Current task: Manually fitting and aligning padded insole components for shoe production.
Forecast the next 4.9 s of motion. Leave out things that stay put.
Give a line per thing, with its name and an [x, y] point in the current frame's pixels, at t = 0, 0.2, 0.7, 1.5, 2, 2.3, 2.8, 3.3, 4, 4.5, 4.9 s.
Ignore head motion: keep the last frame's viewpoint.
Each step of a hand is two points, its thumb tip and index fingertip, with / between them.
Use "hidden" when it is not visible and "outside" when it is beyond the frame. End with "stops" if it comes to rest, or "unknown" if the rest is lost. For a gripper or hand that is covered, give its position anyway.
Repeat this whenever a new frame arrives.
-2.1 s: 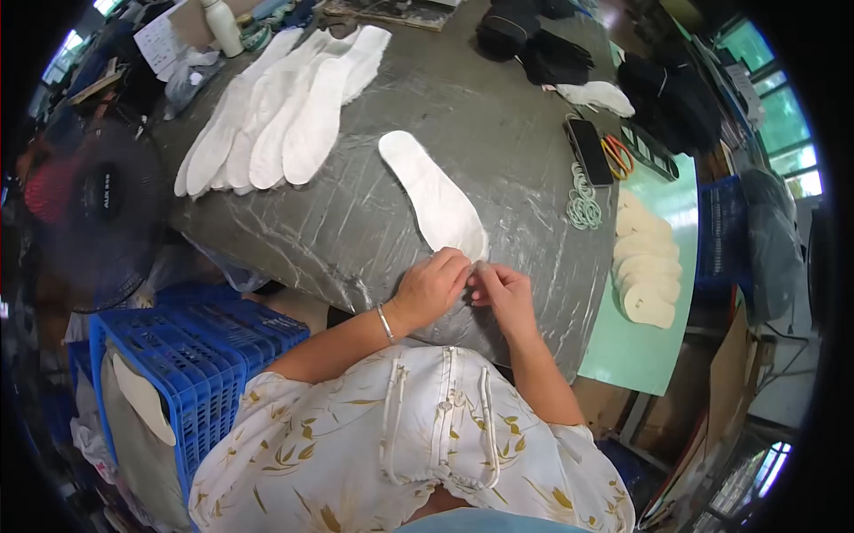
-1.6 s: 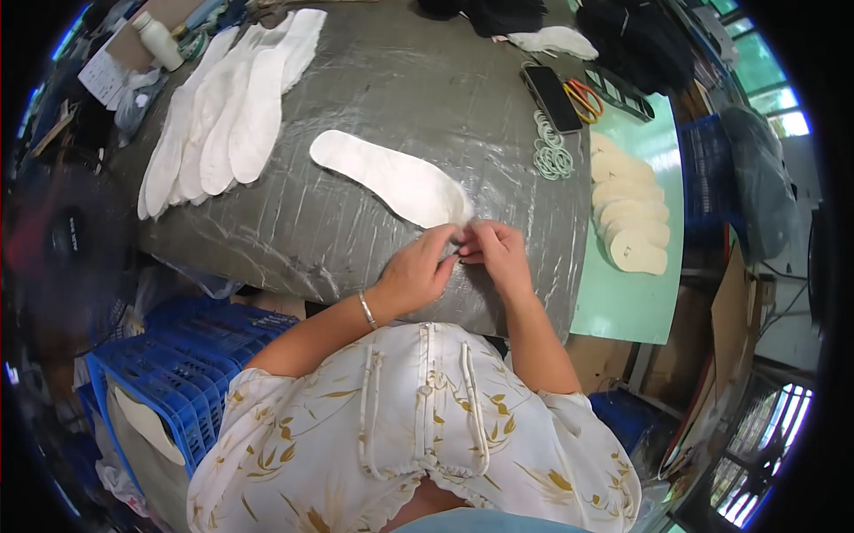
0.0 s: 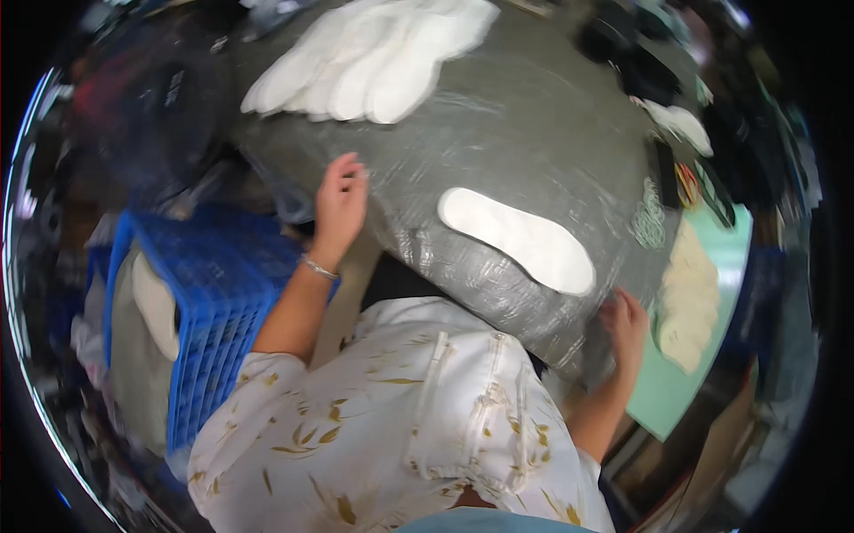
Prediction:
cream foam insole marked 5T: [156, 304] [156, 304] [142, 293] [153, 302] [145, 299] [133, 245] [94, 256] [31, 193] [449, 163] [551, 250] [527, 250]
cream foam insole: hidden [150, 318] [139, 314] [156, 330] [159, 328] [156, 314] [157, 306] [171, 299] stops
left hand: [366, 174]/[358, 156] [302, 220]/[284, 202] [161, 320]/[154, 320] [212, 336]/[195, 336] [207, 335]/[193, 337] [207, 329]/[181, 327] [192, 330]/[172, 326] [178, 312]/[162, 304] [341, 191]/[354, 160] [410, 203]/[417, 188] [393, 188]/[394, 189]
right hand: [621, 300]/[614, 296] [643, 291]/[637, 293] [606, 240]/[608, 222] [202, 303]/[194, 299] [171, 282]/[172, 275] [134, 206]/[143, 202] [95, 229]/[97, 217] unknown

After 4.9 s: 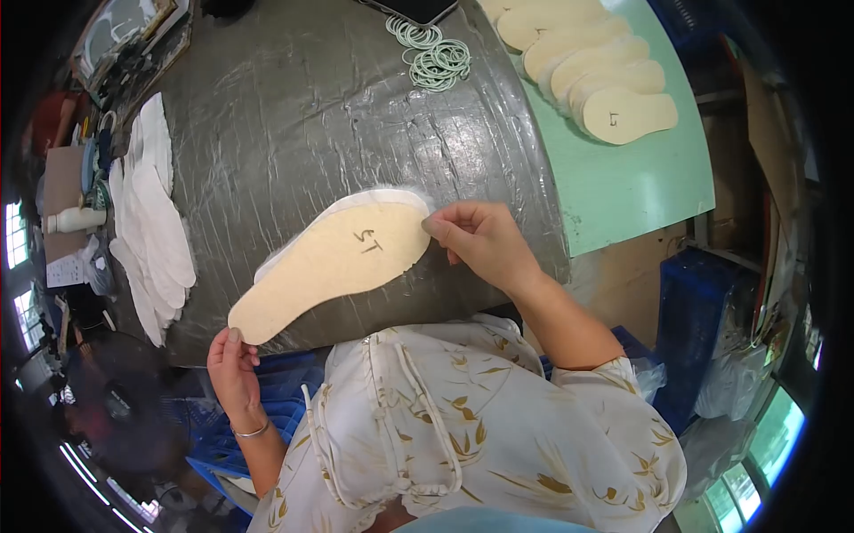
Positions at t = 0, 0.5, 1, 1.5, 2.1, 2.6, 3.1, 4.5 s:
white fleece insole: [334, 213] [334, 213] [334, 213] [334, 213] [334, 213] [334, 213] [334, 213] [305, 270]
cream foam insole marked 5T: [331, 263] [331, 255] [332, 253] [332, 252] [329, 246] [330, 247] [333, 245] [297, 265]
left hand: [231, 333]/[234, 328] [224, 318]/[229, 321] [224, 318]/[230, 324] [226, 317]/[231, 322] [234, 304]/[239, 303] [254, 297]/[259, 296] [263, 295]/[268, 295] [273, 308]/[278, 283]
right hand: [428, 225]/[427, 230] [429, 225]/[428, 229] [431, 222]/[428, 224] [427, 217]/[429, 217] [431, 204]/[433, 210] [434, 194]/[440, 198] [438, 189]/[444, 194] [314, 305]/[274, 236]

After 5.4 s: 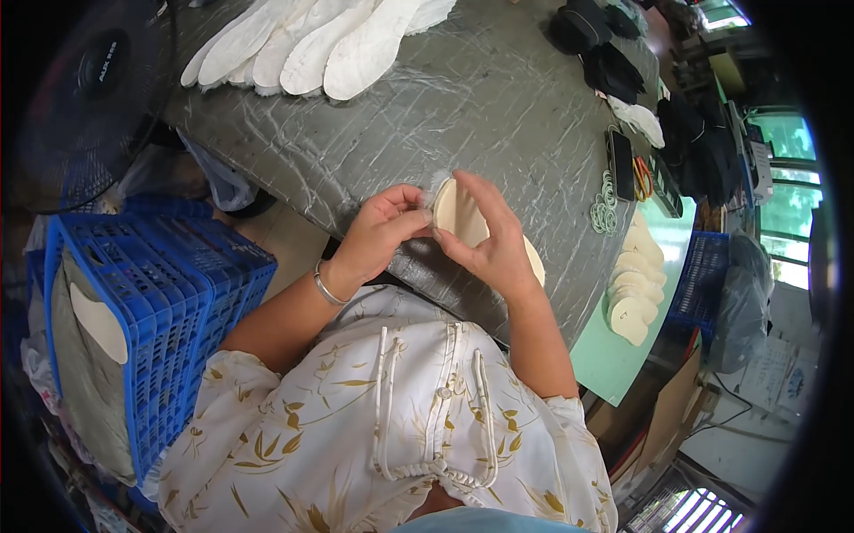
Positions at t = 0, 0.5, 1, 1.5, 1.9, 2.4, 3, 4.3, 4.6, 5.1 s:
white fleece insole: [447, 207] [444, 204] [449, 223] [454, 234] [450, 234] [462, 218] [542, 235] [466, 247] stops
cream foam insole marked 5T: [468, 220] [465, 217] [460, 215] [466, 228] [472, 226] [479, 241] [555, 238] [509, 241] [510, 242] [516, 250]
left hand: [425, 213]/[431, 202] [426, 211]/[430, 197] [390, 181]/[386, 171] [426, 224]/[452, 167] [445, 236]/[485, 202] [442, 256]/[476, 232] [520, 285]/[518, 221] [437, 231]/[484, 219] [439, 236]/[487, 230] [502, 263]/[517, 243]
right hand: [445, 233]/[461, 175] [439, 227]/[457, 173] [476, 259]/[488, 236] [515, 264]/[543, 231] [519, 281]/[543, 256] [525, 288]/[547, 259] [511, 294]/[549, 279] [521, 256]/[533, 252] [519, 253]/[531, 252] [533, 274]/[540, 267]

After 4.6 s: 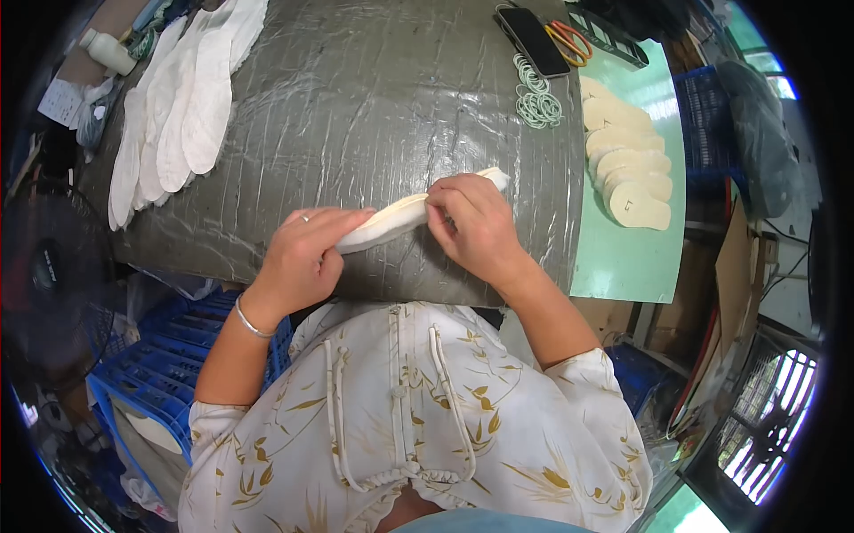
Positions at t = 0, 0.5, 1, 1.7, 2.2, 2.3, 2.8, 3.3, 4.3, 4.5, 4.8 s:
white fleece insole: [411, 223] [421, 221] [424, 228] [429, 229] [430, 232] [429, 234] [430, 233] [446, 217] [521, 191] [510, 178] [469, 152]
cream foam insole marked 5T: [407, 207] [422, 210] [427, 215] [431, 215] [431, 218] [432, 219] [432, 219] [450, 203] [531, 163] [521, 149] [470, 97]
left hand: [327, 245]/[367, 213] [413, 231]/[419, 202] [416, 228]/[422, 213] [415, 228]/[422, 214] [412, 233]/[422, 219] [412, 234]/[423, 220] [413, 233]/[423, 221] [453, 241]/[458, 190] [464, 170]/[496, 151] [459, 163]/[483, 140] [437, 132]/[435, 100]
right hand: [433, 210]/[439, 204] [461, 224]/[462, 213] [451, 222]/[456, 214] [471, 225]/[475, 216] [498, 209]/[498, 172] [500, 211]/[495, 194] [489, 213]/[485, 205] [495, 208]/[491, 198] [568, 200]/[586, 184] [546, 199]/[577, 171] [576, 152]/[596, 125]

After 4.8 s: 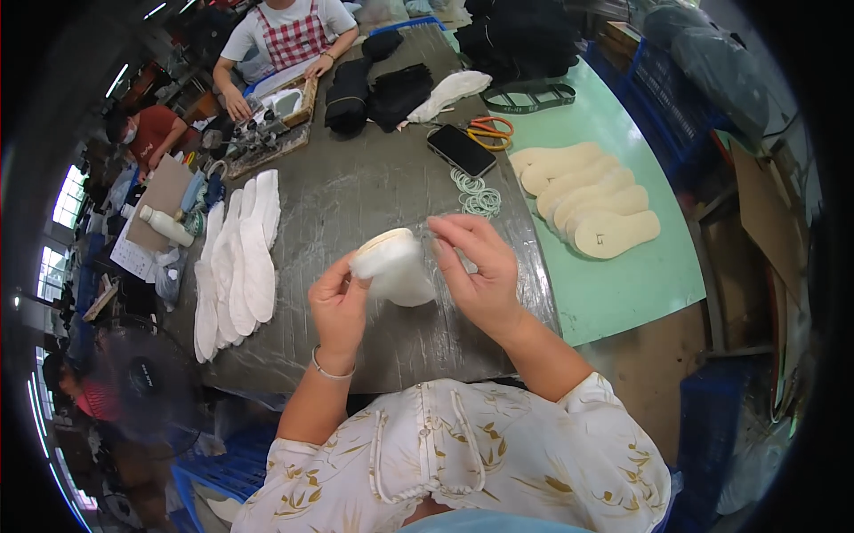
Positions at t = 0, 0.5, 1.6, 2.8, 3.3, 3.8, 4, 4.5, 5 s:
white fleece insole: [396, 273] [380, 277] [372, 276] [358, 289] [354, 299] [352, 289] [345, 284] [330, 282] [329, 286]
cream foam insole marked 5T: [383, 240] [359, 251] [341, 248] [320, 287] [344, 250] [321, 241] [318, 249] [314, 260] [319, 276]
left hand: [370, 270]/[365, 250] [362, 277]/[360, 258] [367, 275]/[360, 256] [347, 286]/[347, 268] [326, 270]/[332, 253] [307, 263]/[309, 241] [300, 267]/[299, 247] [305, 278]/[298, 256] [271, 279]/[267, 263]
right hand: [437, 245]/[434, 223] [401, 262]/[391, 243] [393, 270]/[371, 247] [375, 278]/[372, 259] [355, 221]/[340, 227] [332, 250]/[325, 248] [346, 272]/[343, 268] [345, 278]/[340, 271] [403, 293]/[395, 284]

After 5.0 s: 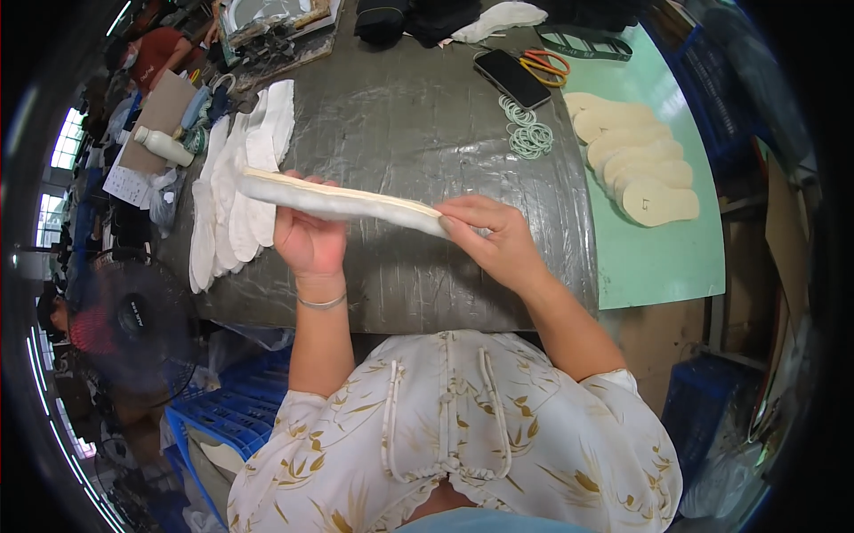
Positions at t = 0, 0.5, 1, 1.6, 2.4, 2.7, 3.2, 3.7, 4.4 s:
white fleece insole: [358, 208] [366, 208] [371, 233] [358, 256] hidden hidden hidden hidden hidden
cream foam insole marked 5T: [358, 193] [372, 183] [375, 218] [379, 235] [667, 220] [651, 206] [658, 158] [639, 156] [639, 156]
white fleece insole: [262, 163] [262, 163] [262, 163] [262, 163] [262, 163] [262, 163] [262, 163] [224, 197] [212, 192]
left hand: [285, 196]/[281, 177] [280, 200]/[290, 177] [281, 207]/[285, 195] [331, 175]/[357, 153] [414, 225]/[419, 213] [403, 234]/[404, 222] [309, 236]/[289, 223] [276, 239]/[266, 231] [287, 212]/[284, 209]
right hand: [448, 225]/[438, 212] [468, 221]/[455, 203] [481, 239]/[465, 219] [418, 256]/[407, 245] [652, 235]/[644, 241] [653, 219]/[661, 220] [652, 166]/[662, 174] [564, 165]/[563, 147] [335, 222]/[344, 220]

